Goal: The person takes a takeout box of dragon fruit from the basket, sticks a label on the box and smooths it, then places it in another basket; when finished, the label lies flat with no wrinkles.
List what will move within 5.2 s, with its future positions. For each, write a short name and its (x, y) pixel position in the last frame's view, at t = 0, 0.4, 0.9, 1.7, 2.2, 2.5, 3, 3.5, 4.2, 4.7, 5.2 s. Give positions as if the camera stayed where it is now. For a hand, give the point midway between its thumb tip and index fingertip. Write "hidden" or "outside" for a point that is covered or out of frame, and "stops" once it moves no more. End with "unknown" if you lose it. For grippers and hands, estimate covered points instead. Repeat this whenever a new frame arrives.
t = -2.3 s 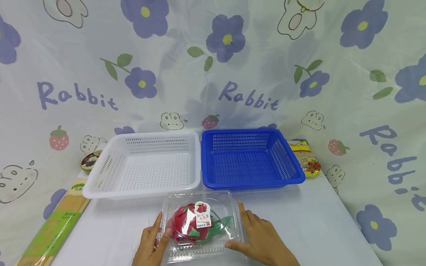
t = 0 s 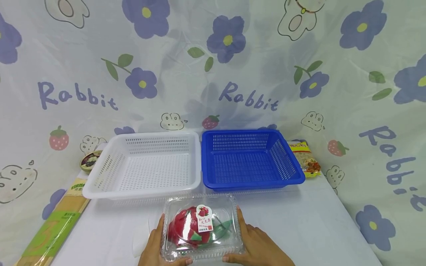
clear plastic takeout box of dragon fruit with label: (202, 228) (200, 231) (201, 230) (200, 227) (200, 224) (201, 221) (203, 217) (203, 214) (206, 207) (208, 204) (210, 202)
left hand: (171, 238) (168, 241) (168, 242) (164, 244) (167, 239) (169, 235) (169, 230) (170, 225) (174, 216) (177, 213) (179, 211)
right hand: (227, 231) (225, 234) (230, 235) (230, 233) (231, 230) (232, 228) (233, 224) (233, 220) (237, 213) (239, 209) (241, 204)

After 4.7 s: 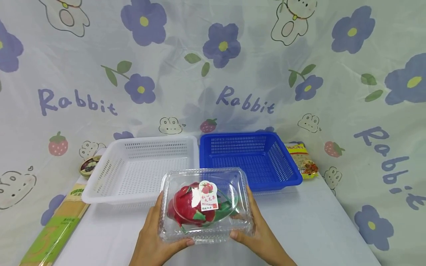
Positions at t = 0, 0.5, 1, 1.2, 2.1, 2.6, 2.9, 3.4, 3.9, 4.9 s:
clear plastic takeout box of dragon fruit with label: (206, 205) (208, 203) (210, 198) (212, 197) (216, 188) (221, 180) (223, 177) (227, 173) (230, 167) (232, 156)
left hand: (175, 215) (177, 213) (180, 208) (181, 205) (186, 195) (191, 187) (193, 182) (197, 177) (197, 177) (193, 184)
right hand: (236, 210) (238, 205) (242, 196) (243, 193) (248, 184) (251, 176) (255, 172) (258, 169) (261, 164) (262, 154)

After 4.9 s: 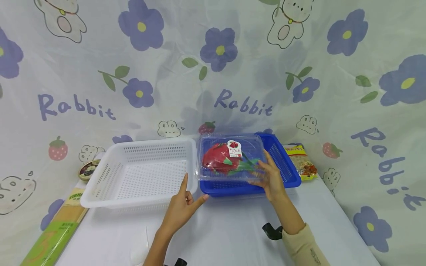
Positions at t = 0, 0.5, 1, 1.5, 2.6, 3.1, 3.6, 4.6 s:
clear plastic takeout box of dragon fruit with label: (230, 158) (232, 158) (235, 157) (236, 157) (234, 160) (235, 162) (235, 163) (237, 166)
left hand: (192, 186) (198, 187) (205, 184) stops

